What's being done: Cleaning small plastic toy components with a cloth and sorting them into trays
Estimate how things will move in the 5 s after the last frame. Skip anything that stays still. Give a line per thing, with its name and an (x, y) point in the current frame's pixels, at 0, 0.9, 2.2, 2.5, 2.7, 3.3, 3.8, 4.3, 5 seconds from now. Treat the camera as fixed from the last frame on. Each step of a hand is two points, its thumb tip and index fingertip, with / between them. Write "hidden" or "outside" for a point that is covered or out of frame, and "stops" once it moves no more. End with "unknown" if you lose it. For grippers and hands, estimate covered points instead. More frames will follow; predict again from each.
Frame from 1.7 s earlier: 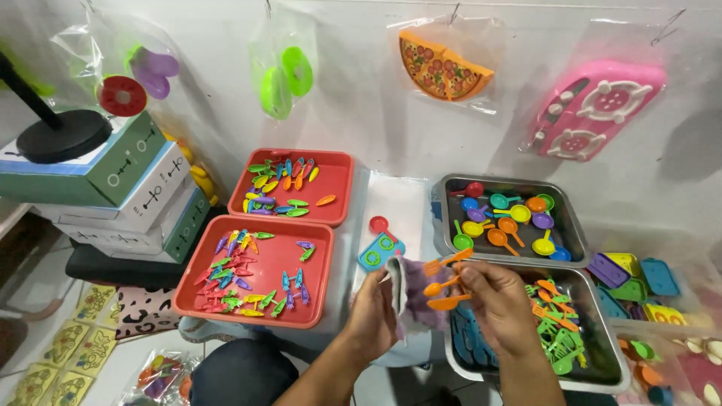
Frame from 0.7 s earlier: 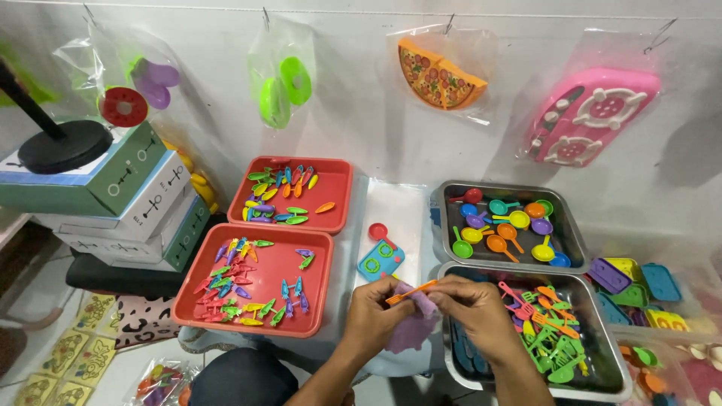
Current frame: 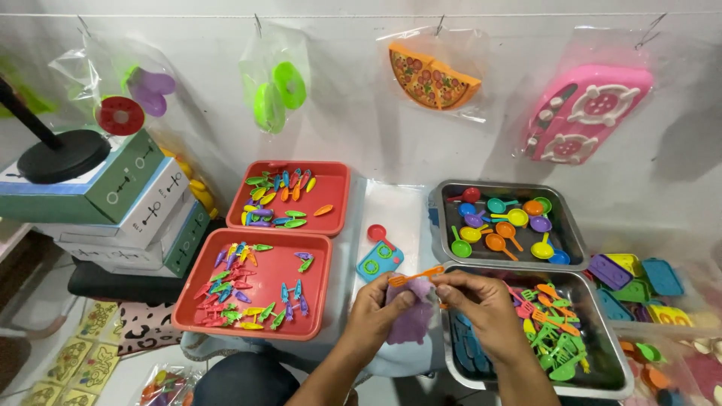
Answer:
purple cloth: (411, 312) (346, 265) (356, 268) (360, 268) (369, 276) (400, 298) (407, 290) (421, 304) (419, 338)
orange toy cutlery set: (420, 277) (493, 266) (389, 319) stops
left hand: (411, 295)/(414, 285) (352, 250)/(340, 247) (366, 256)/(358, 251) (368, 255)/(362, 251) (380, 264)/(367, 255) (391, 285)/(386, 274) (392, 282)/(393, 278) (401, 295)/(404, 276) (407, 316)/(405, 247)
right hand: (441, 291)/(433, 282) (503, 262)/(504, 253) unknown

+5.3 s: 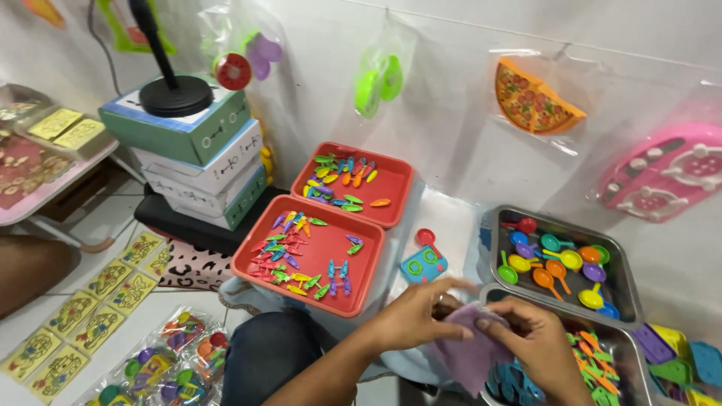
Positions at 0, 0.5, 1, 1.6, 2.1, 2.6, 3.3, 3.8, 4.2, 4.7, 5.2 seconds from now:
purple cloth: (470, 347) (474, 353) (514, 295) (510, 298) (477, 301) (464, 310) (468, 314) (482, 309) (474, 310) (477, 314) (472, 318)
pair of small orange toy pieces: (352, 179) (352, 179) (363, 180) (379, 180) (451, 288) (454, 293) (452, 294) (469, 298) (463, 288) (460, 286) (457, 285)
left hand: (462, 333)/(470, 293) (457, 326)/(457, 318) (367, 182)/(351, 176) (387, 189)/(378, 190) (458, 300)/(449, 275) (459, 305)/(453, 291) (461, 308)/(455, 292) (465, 314)/(472, 304) (460, 310)/(467, 296) (458, 325)/(467, 306) (454, 323)/(469, 303)
right hand: (487, 328)/(483, 314) (488, 338)/(486, 326) (547, 281)/(528, 272) (539, 285)/(518, 274) (510, 310)/(483, 293) (465, 321)/(466, 296) (470, 324)/(463, 301) (490, 309)/(479, 302) (478, 309)/(471, 293) (483, 313)/(477, 296) (472, 317)/(469, 308)

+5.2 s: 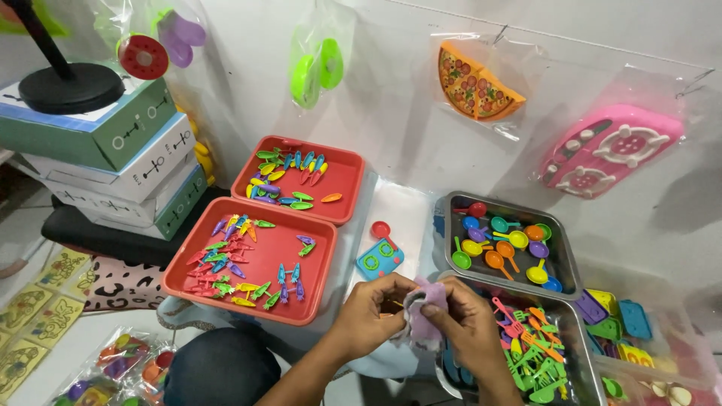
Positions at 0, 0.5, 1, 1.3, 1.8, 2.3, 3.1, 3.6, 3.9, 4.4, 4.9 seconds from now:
purple cloth: (424, 311) (450, 279) (453, 282) (449, 288) (421, 294) (423, 295) (420, 295) (425, 292) (437, 288) (476, 272) (495, 276)
pair of small orange toy pieces: (407, 280) (404, 278) (404, 282) (411, 291) (411, 288) (409, 287) hidden hidden (415, 276) (400, 271) (393, 269)
left hand: (406, 319)/(420, 297) (403, 292)/(405, 280) (400, 284)/(410, 262) (408, 298)/(422, 272) (393, 299)/(421, 291) (415, 303)/(413, 287) (417, 306)/(412, 296) (415, 295)/(414, 284) (413, 293)/(413, 280) (399, 271)/(391, 266) (351, 237)/(351, 226)
right hand: (424, 310)/(421, 301) (471, 290)/(462, 290) (467, 294)/(464, 275) (462, 298)/(448, 282) (429, 300)/(421, 282) (431, 300)/(424, 281) (428, 303)/(427, 281) (429, 290)/(428, 287) (447, 281)/(442, 264) (525, 271)/(501, 258) (522, 264)/(510, 258)

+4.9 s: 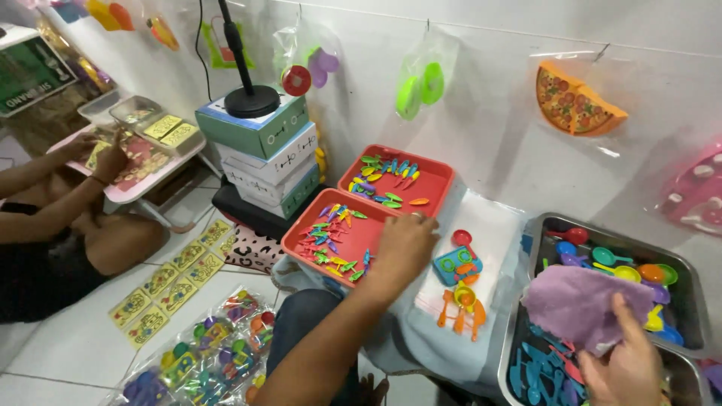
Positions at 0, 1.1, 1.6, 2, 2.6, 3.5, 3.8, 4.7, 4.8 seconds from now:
purple cloth: (584, 306) (546, 297) (507, 275) (482, 290) (481, 296) (492, 273) (473, 284) (487, 294) (491, 293)
pair of small green toy pieces: (352, 272) (444, 241) (490, 276) (462, 273) (464, 269) (467, 264) (475, 277) (487, 283) (489, 286)
left hand: (433, 237)/(435, 228) (437, 254)/(440, 224) (487, 281)/(484, 274) (474, 277)/(469, 269) (467, 284)/(466, 276) (459, 264)/(464, 261) (472, 282)/(468, 274) (480, 286)/(477, 258) (483, 286)/(486, 253)
right hand: (621, 298)/(607, 290) (574, 304)/(570, 291) (533, 275)/(506, 265) (488, 298)/(486, 276) (487, 303)/(487, 285) (498, 283)/(500, 262) (477, 291)/(481, 269) (494, 295)/(488, 284) (497, 299)/(495, 288)

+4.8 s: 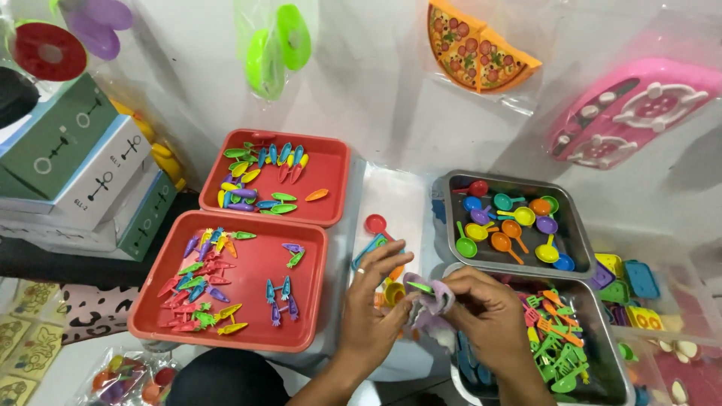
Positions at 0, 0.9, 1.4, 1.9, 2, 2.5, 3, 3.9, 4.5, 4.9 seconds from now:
purple cloth: (429, 306) (415, 290) (422, 307) (433, 299) (433, 296) (413, 301) (419, 282) (383, 259) (389, 285) (431, 317)
pair of small green toy pieces: (421, 288) (412, 269) (423, 280) (445, 271) (439, 274) (404, 287) (438, 272) (456, 264) (430, 264) (414, 263)
left hand: (418, 299)/(413, 259) (413, 285)/(406, 282) (419, 296)/(413, 289) (408, 298)/(423, 273) (422, 299)/(426, 278) (411, 302)/(411, 284) (404, 288)/(410, 269) (358, 266)/(371, 250) (372, 282)/(378, 265) (378, 296)/(376, 283)
right hand: (436, 307)/(430, 296) (471, 285)/(485, 256) (433, 299)/(432, 269) (451, 282)/(454, 265) (443, 288)/(447, 270) (432, 315)/(422, 289) (447, 286)/(447, 264) (464, 274)/(462, 259) (435, 285)/(437, 225) (474, 294)/(474, 277)

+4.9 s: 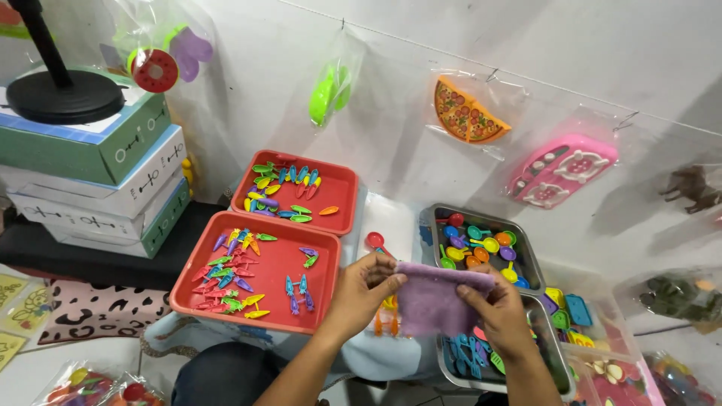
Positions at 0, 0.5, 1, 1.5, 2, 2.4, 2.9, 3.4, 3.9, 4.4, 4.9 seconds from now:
purple cloth: (438, 299) (446, 213) (429, 216) stops
orange toy cutlery set: (386, 323) (386, 323) (392, 310) (402, 270) (403, 258) stops
pair of small green toy pieces: (415, 269) (399, 269) (399, 269) hidden hidden hidden hidden hidden hidden hidden hidden
yellow toy pan: (389, 302) (389, 302) (392, 290) (402, 267) stops
clear plastic bag: hidden hidden (389, 277) (389, 277) (389, 277) (389, 279) (392, 276) (377, 307) (395, 272) (405, 292) (401, 292)
left hand: (401, 280)/(399, 271) (368, 290)/(375, 276) (370, 285)/(370, 273) (367, 284)/(371, 274) (353, 288)/(374, 274) (373, 281)/(376, 278) (387, 268)/(387, 267) (327, 276)/(341, 277) (364, 275)/(379, 233) (401, 291)/(406, 285) (398, 291)/(405, 285)
right hand: (464, 290)/(464, 277) (462, 209)/(480, 203) (395, 312)/(394, 297) (398, 262)/(398, 254) (396, 302)/(392, 298) (398, 285)/(393, 284) (396, 279)/(386, 262) (422, 258)/(379, 256) (399, 303)/(414, 299) (399, 305)/(412, 268) (414, 292)/(422, 279)

